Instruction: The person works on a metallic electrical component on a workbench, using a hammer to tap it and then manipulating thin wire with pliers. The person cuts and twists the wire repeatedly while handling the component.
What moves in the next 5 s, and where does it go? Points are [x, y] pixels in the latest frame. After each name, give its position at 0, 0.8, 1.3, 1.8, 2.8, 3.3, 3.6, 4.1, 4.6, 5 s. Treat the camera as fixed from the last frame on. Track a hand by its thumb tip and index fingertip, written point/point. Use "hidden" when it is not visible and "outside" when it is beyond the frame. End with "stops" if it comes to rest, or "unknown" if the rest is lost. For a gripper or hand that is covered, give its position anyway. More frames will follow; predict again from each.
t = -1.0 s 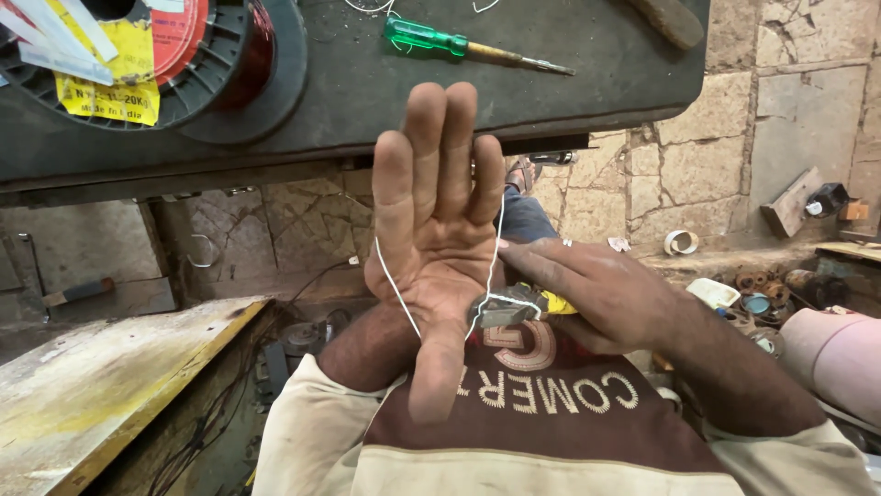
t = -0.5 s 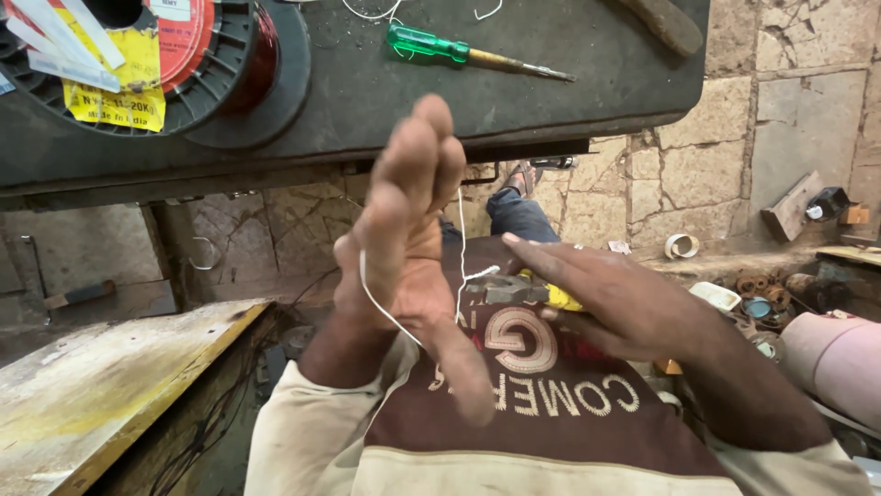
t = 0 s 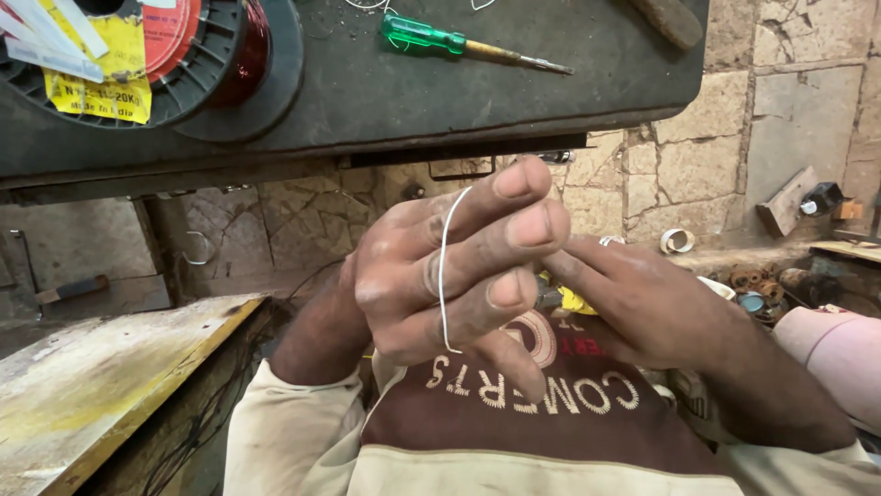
white wire loop: [442, 269] [453, 271] [480, 283] [494, 280] [509, 278] [478, 270] [467, 269] [519, 292] [480, 275] [502, 270]
yellow-handled pliers: [562, 298] [568, 295] [556, 295] [542, 297] [593, 274] [588, 284] [586, 289] [571, 288] [589, 284] [594, 281]
left hand: [519, 384]/[522, 267] [524, 382]/[540, 262] [517, 419]/[422, 234] [477, 426]/[365, 163] [492, 435]/[503, 155] [524, 408]/[559, 202] [520, 434]/[553, 203] [445, 434]/[502, 144] [543, 422]/[574, 208] [563, 376]/[598, 226]
right hand: [567, 335]/[530, 237] [589, 322]/[536, 236] [570, 318]/[520, 238] [549, 317]/[514, 250] [616, 302]/[578, 210] [622, 307]/[567, 216] [595, 320]/[556, 226] [571, 313]/[546, 229] [581, 307]/[560, 221] [611, 302]/[585, 232]

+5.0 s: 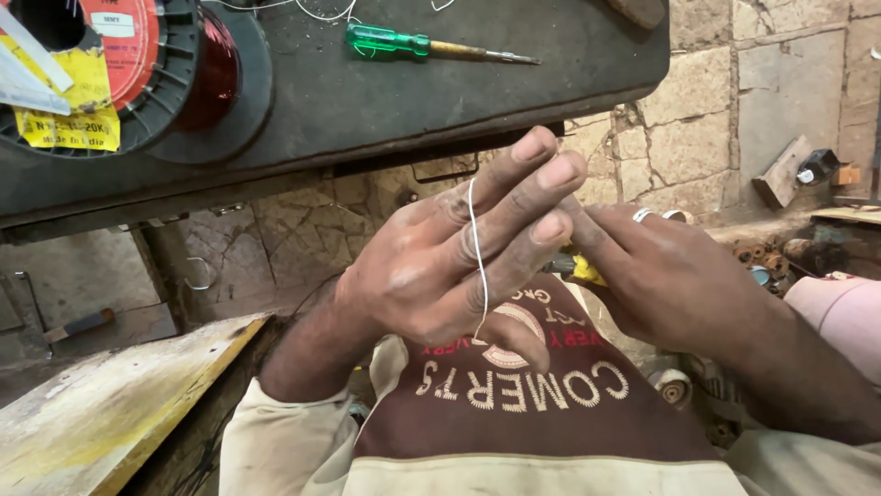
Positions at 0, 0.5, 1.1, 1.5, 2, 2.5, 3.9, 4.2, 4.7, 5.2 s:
white wire loop: [480, 262] [445, 272] [485, 292] [489, 301] [485, 307] [436, 248] [451, 177] [411, 159] [418, 172] [470, 226]
yellow-handled pliers: [578, 266] [575, 269] [565, 277] [568, 288] [563, 285] [582, 275] [601, 237] [590, 215] [572, 217] [593, 276]
left hand: [542, 359]/[554, 205] [512, 403]/[517, 214] [471, 456]/[460, 214] [469, 460]/[469, 222] [461, 462]/[443, 228] [456, 263]/[463, 231] [493, 212]/[500, 197] [464, 195]/[469, 194] [473, 206]/[476, 199] [508, 249]/[510, 238]
right hand: [598, 285]/[563, 217] [600, 297]/[556, 197] [571, 294]/[530, 211] [567, 312]/[529, 228] [566, 306]/[537, 225] [607, 276]/[572, 215] [614, 262]/[588, 186] [620, 211]/[598, 149] [588, 219]/[570, 153] [619, 290]/[585, 300]

